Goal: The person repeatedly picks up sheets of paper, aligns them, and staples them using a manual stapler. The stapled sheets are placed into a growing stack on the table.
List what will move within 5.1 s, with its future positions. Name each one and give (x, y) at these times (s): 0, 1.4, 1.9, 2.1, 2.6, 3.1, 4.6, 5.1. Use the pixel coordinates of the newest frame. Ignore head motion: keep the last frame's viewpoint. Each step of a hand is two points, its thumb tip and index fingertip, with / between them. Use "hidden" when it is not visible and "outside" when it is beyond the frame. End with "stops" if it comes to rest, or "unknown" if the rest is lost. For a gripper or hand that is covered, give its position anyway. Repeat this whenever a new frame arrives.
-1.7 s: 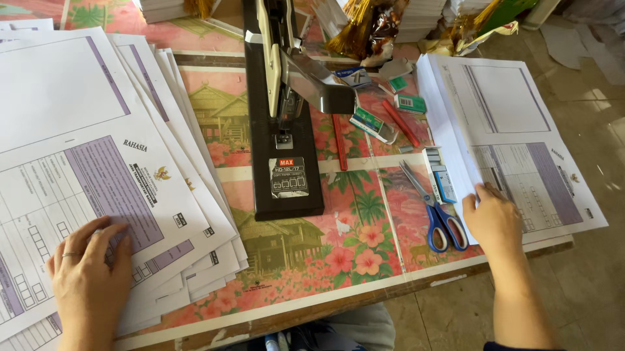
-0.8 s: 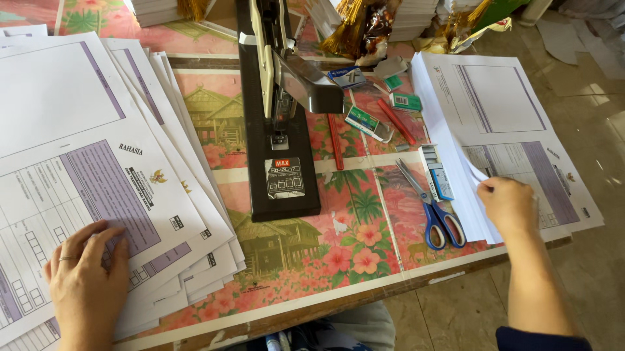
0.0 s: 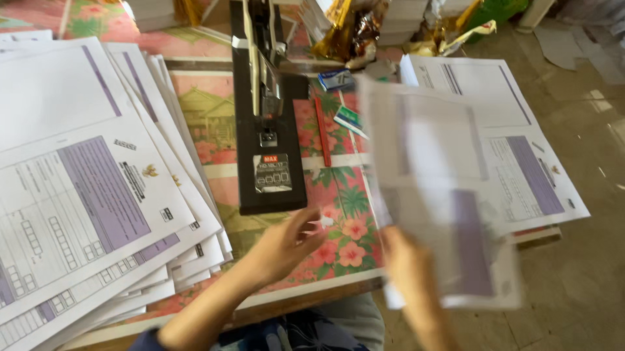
set of white and purple printed forms: (439, 190) (364, 150) (356, 140) (353, 141) (327, 164) (351, 195) (147, 233) (283, 152)
left hand: (324, 242)/(322, 217) (225, 179)/(208, 147) (252, 185)/(247, 168) (243, 188)/(236, 172) (216, 180)/(211, 172) (201, 260)/(200, 237) outside/(39, 349) (209, 204)/(213, 195)
right hand: (383, 249)/(383, 243) (459, 202)/(487, 167) (436, 193)/(450, 172) (436, 194)/(442, 179) (402, 194)/(405, 181) (442, 252)/(449, 233) (267, 240)/(284, 251) (358, 183)/(353, 176)

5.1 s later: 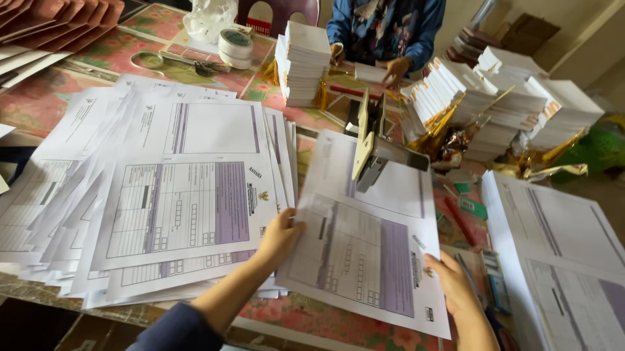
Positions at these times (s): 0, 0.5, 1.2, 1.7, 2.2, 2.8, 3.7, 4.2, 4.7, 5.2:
set of white and purple printed forms: (369, 213) (377, 209) (386, 208) (383, 205) (344, 189) (360, 200) (316, 179) (330, 180) (248, 158) (250, 163)
set of white and purple printed forms: (571, 263) (571, 263) (571, 263) (571, 263) (571, 263) (571, 263) (571, 263) (571, 263) (571, 263) (583, 281)
left hand: (301, 233)/(305, 228) (317, 232)/(327, 220) (326, 227)/(328, 218) (327, 229)/(331, 222) (324, 228)/(332, 219) (316, 221)/(324, 207) (275, 211)/(280, 195) (255, 212)/(260, 196) (193, 218)/(188, 191) (227, 265)/(226, 240)
right hand: (428, 263)/(423, 255) (438, 258)/(441, 253) (437, 259)/(438, 252) (461, 191)/(463, 185) (344, 174)/(351, 146) (357, 138)/(351, 138) (335, 198)/(337, 171) (427, 123)/(417, 117) (526, 297)/(541, 296) (533, 312)/(546, 312)

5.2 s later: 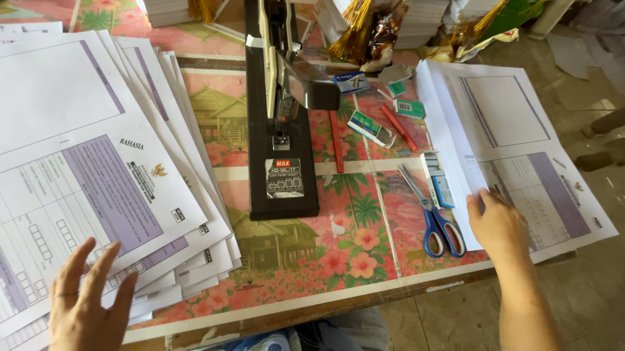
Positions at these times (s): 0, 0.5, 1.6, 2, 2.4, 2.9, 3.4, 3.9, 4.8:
set of white and purple printed forms: (513, 158) (516, 183) (393, 211) (377, 196) (359, 187) (166, 193) (238, 203) (302, 150) (299, 147)
left hand: (133, 279)/(116, 254) (249, 280)/(255, 253) (227, 180)/(216, 156) (216, 188)/(187, 180) (226, 217)/(207, 201) (70, 284)/(49, 268) (167, 242)/(166, 220) (246, 174)/(228, 152) (246, 174)/(243, 154)
right hand: (472, 204)/(482, 198) (483, 214)/(481, 208) (528, 192)/(526, 187) (503, 206)/(526, 172) (466, 214)/(486, 192) (326, 239)/(327, 221) (335, 211)/(334, 201) (380, 180)/(393, 172) outside

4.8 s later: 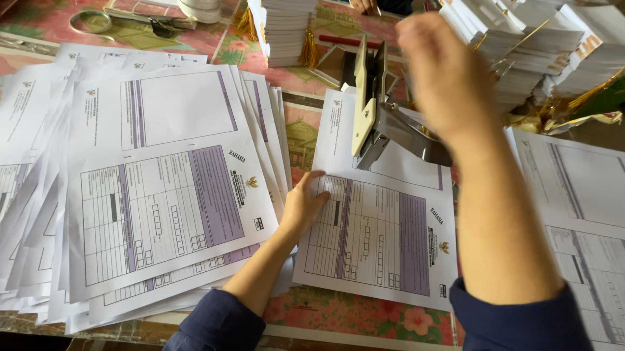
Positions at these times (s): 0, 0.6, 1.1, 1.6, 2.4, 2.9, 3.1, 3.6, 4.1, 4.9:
set of white and purple printed forms: (381, 185) (365, 192) (330, 179) (329, 187) (171, 156) (176, 154) stops
set of white and purple printed forms: (581, 229) (581, 229) (581, 229) (581, 229) (581, 229) (616, 234) (607, 235) (604, 232) (619, 241) (475, 298)
black and cream heavy-duty stapler: (371, 127) (365, 127) (367, 120) (369, 130) (383, 146) stops
left hand: (325, 200)/(326, 181) (322, 196)/(312, 179) (282, 189)/(273, 176) (282, 190)/(270, 178) (121, 178)/(90, 171) (183, 211)/(174, 196) (184, 211)/(176, 196) (183, 211)/(174, 196) (232, 212)/(227, 192) (411, 241)/(407, 219)
right hand: (411, 32)/(401, 36) (347, 129)/(364, 119) (346, 141)/(368, 130) (344, 175)/(352, 156) (542, 258)/(558, 266) (589, 268)/(577, 246) (548, 260)/(563, 270) (570, 267)/(565, 270) (568, 270)/(570, 273) (567, 290)/(560, 268)

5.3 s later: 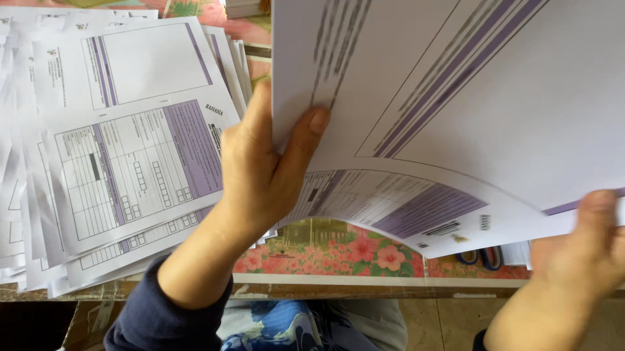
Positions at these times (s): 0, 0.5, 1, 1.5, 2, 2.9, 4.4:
set of white and purple printed forms: (430, 161) (409, 156) (238, 167) (299, 168) (351, 138) (351, 136) (324, 137)
black and cream heavy-duty stapler: (321, 78) (321, 78) (321, 78) (321, 78) (321, 78) (321, 78) (303, 69)
left hand: (315, 118)/(305, 92) (308, 171)/(298, 151) (152, 218)/(152, 209) (232, 181)/(238, 170) (302, 145)/(292, 144) (297, 146)/(292, 153) (288, 151)/(285, 153)
right hand: (603, 199)/(624, 174) (515, 218)/(522, 209) (356, 213)/(363, 215) (375, 194)/(375, 184) (422, 172)/(423, 161) outside (283, 37)/(288, 40)

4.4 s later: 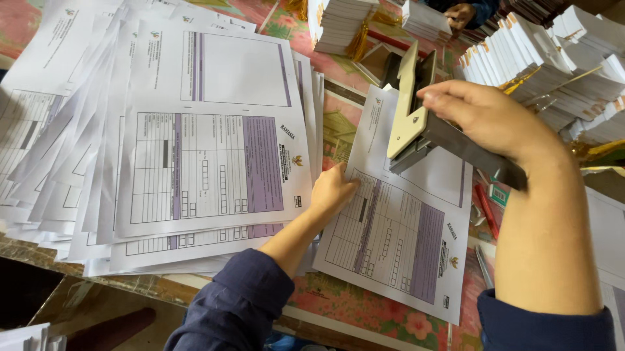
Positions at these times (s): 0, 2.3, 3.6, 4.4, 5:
set of white and purple printed forms: (400, 190) (202, 128) (197, 121) stops
set of white and purple printed forms: (607, 263) (607, 263) (610, 276) outside outside
black and cream heavy-duty stapler: (410, 127) (398, 153) stops
left hand: (353, 189)/(347, 189) (157, 136)/(157, 132) (208, 176)/(195, 157) (307, 229)/(319, 204) (427, 293)/(425, 292)
right hand: (429, 105)/(419, 103) (545, 301)/(556, 302) (550, 302)/(553, 304) (550, 325)/(546, 318) outside

